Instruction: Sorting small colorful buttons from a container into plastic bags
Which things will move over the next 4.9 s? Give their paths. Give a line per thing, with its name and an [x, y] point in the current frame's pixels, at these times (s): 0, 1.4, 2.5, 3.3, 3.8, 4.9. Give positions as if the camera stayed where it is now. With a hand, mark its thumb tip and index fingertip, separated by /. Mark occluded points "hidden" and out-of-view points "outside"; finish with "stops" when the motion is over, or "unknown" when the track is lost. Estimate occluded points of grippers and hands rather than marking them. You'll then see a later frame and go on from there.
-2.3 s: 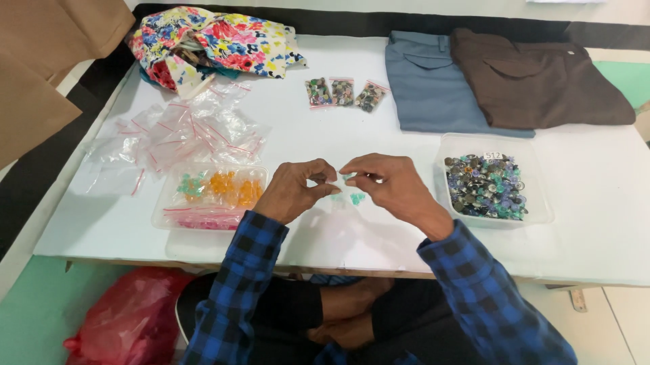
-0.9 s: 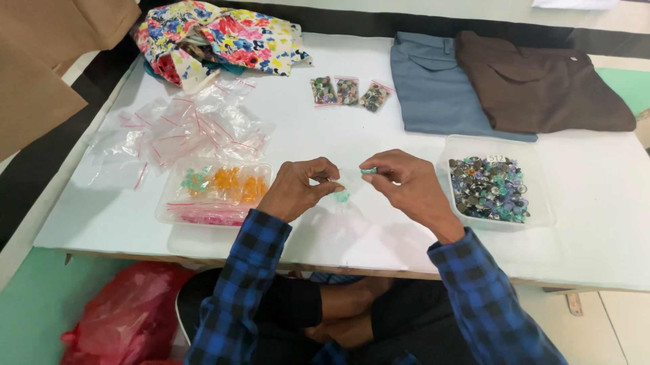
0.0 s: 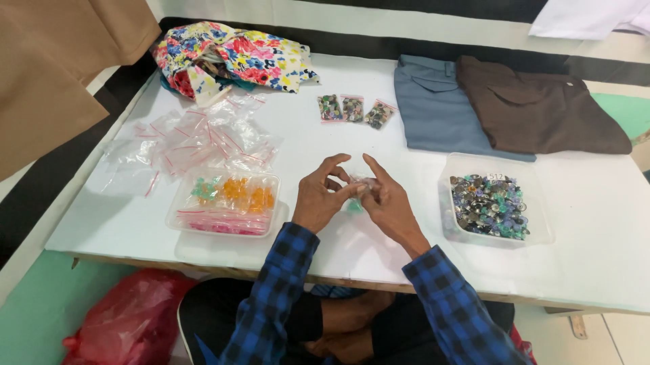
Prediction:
clear zip bag with green buttons: [354, 198] [351, 170] [353, 166] [209, 193] [198, 200] [202, 200]
left hand: [362, 187]/[349, 162] [331, 162]/[326, 152] [333, 168]/[334, 163] [187, 215]/[178, 216] [187, 213]/[182, 208] [184, 215]/[175, 204]
right hand: [366, 193]/[368, 156] [366, 169]/[368, 153] [369, 165]/[369, 161] [220, 169]/[225, 161] [209, 204]/[193, 189] [201, 183]/[202, 164]

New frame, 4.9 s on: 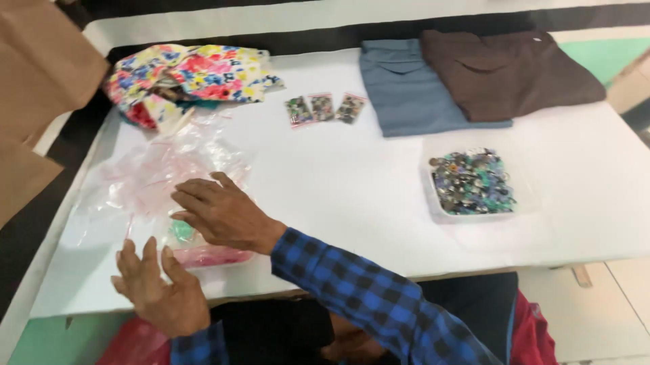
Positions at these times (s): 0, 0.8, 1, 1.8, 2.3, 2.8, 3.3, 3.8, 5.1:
left hand: [163, 251]/[153, 242] [433, 172]/[448, 158] [428, 177]/[440, 156] [431, 180]/[433, 180] [442, 186]/[443, 189] [453, 197]/[460, 201] [450, 191]/[453, 191] [444, 198]/[448, 196] [492, 172]/[493, 162]
right hand: [175, 216]/[174, 196] [460, 176]/[460, 185] [443, 176]/[456, 183] [466, 183]/[466, 185] [505, 182]/[500, 185] [503, 199]/[500, 202] [505, 194]/[496, 195] [487, 209]/[478, 207] [505, 167]/[498, 158]

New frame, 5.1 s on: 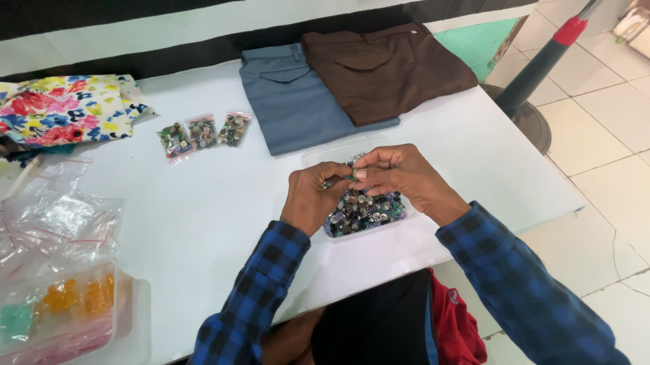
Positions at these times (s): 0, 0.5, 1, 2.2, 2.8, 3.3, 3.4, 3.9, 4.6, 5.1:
small bunch of green buttons: [351, 175] [240, 221] [232, 254] [231, 253] [229, 256] [232, 257] stops
left hand: [352, 182]/[351, 172] [243, 227]/[238, 218] [228, 261]/[221, 241] [225, 260]/[223, 243] [229, 263]/[223, 241] [232, 265]/[225, 241] [233, 268]/[223, 241] [283, 232]/[280, 219] [319, 188]/[320, 171] [322, 188]/[326, 181]
right hand: [355, 179]/[353, 168] [245, 222]/[238, 213] [233, 259]/[224, 246] [234, 262]/[226, 245] [235, 262]/[227, 245] [234, 265]/[228, 241] [236, 266]/[229, 236] [333, 185]/[319, 182] [338, 177]/[334, 175] [340, 175]/[334, 177]

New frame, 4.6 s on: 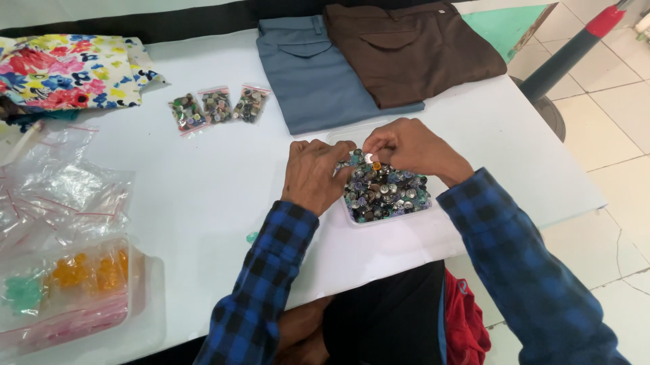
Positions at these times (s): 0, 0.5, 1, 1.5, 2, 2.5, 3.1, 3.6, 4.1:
left hand: [349, 169]/[352, 152] [350, 171]/[356, 163] [358, 170]/[359, 148] [358, 164]/[362, 158] [359, 164]/[361, 157] [357, 166]/[363, 160] [358, 163]/[360, 156] [373, 176]/[373, 168] [371, 176]/[375, 168]
right hand: [372, 159]/[366, 157] [371, 157]/[363, 159] [369, 154]/[363, 152] [386, 158]/[385, 166] [396, 161]/[391, 167] [391, 163]/[395, 171] [375, 204]/[376, 207] [385, 171]/[376, 167] [381, 172]/[371, 167]

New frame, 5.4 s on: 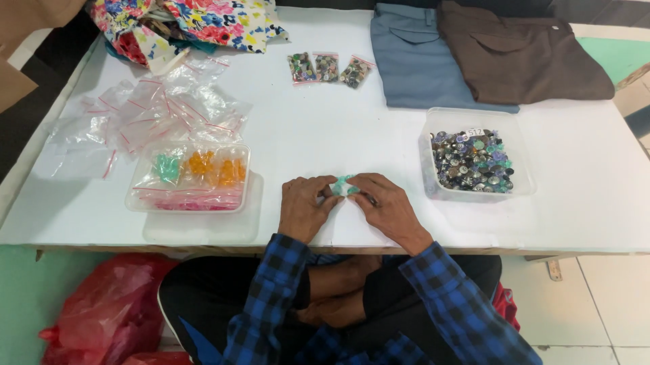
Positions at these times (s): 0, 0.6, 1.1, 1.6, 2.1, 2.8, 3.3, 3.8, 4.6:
empty clear zip bag: hidden hidden hidden hidden hidden hidden hidden [222, 131] [308, 96]
left hand: [338, 199]/[336, 182] [341, 195]/[342, 175] [336, 193]/[338, 173] [338, 194]/[341, 173] [336, 193]/[340, 173] [335, 187]/[328, 163] [276, 168]/[263, 143] [269, 160]/[266, 144] [304, 110]/[296, 105]
right hand: [352, 192]/[348, 180] [352, 192]/[348, 171] [353, 193]/[349, 171] [350, 189]/[346, 170] [350, 191]/[346, 172] [343, 189]/[349, 164] [263, 135]/[257, 131] [233, 125]/[227, 124] [325, 102]/[327, 100]

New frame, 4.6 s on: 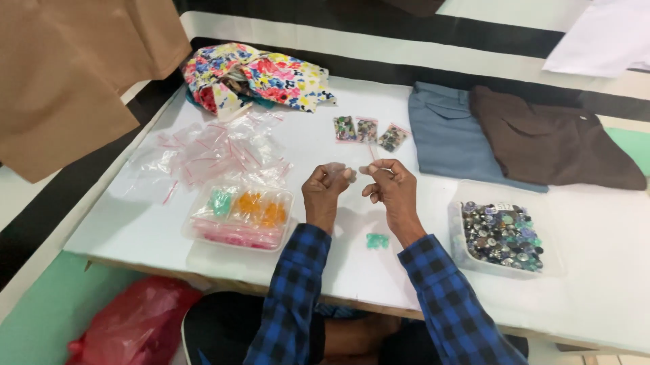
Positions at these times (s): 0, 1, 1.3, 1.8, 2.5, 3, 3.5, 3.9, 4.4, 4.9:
empty clear zip bag: [355, 160] [367, 159] [370, 170] [369, 163] [377, 166] [369, 162] [366, 163] [368, 164] [380, 185] [389, 200]
left hand: [350, 171]/[343, 166] [371, 168]/[356, 161] [377, 173]/[370, 165] [361, 168]/[362, 165] [379, 175]/[376, 163] [367, 171]/[367, 164] [358, 176]/[359, 165] [357, 175]/[363, 162] [368, 180]/[376, 183] [381, 214]/[396, 192]
right hand: [371, 168]/[372, 166] [381, 167]/[385, 169] [370, 176]/[370, 177] [377, 170]/[375, 166] [388, 168]/[383, 152] [378, 169]/[390, 148] [378, 177]/[382, 155] [378, 179]/[370, 170] [386, 195]/[383, 187] [397, 204]/[396, 202]

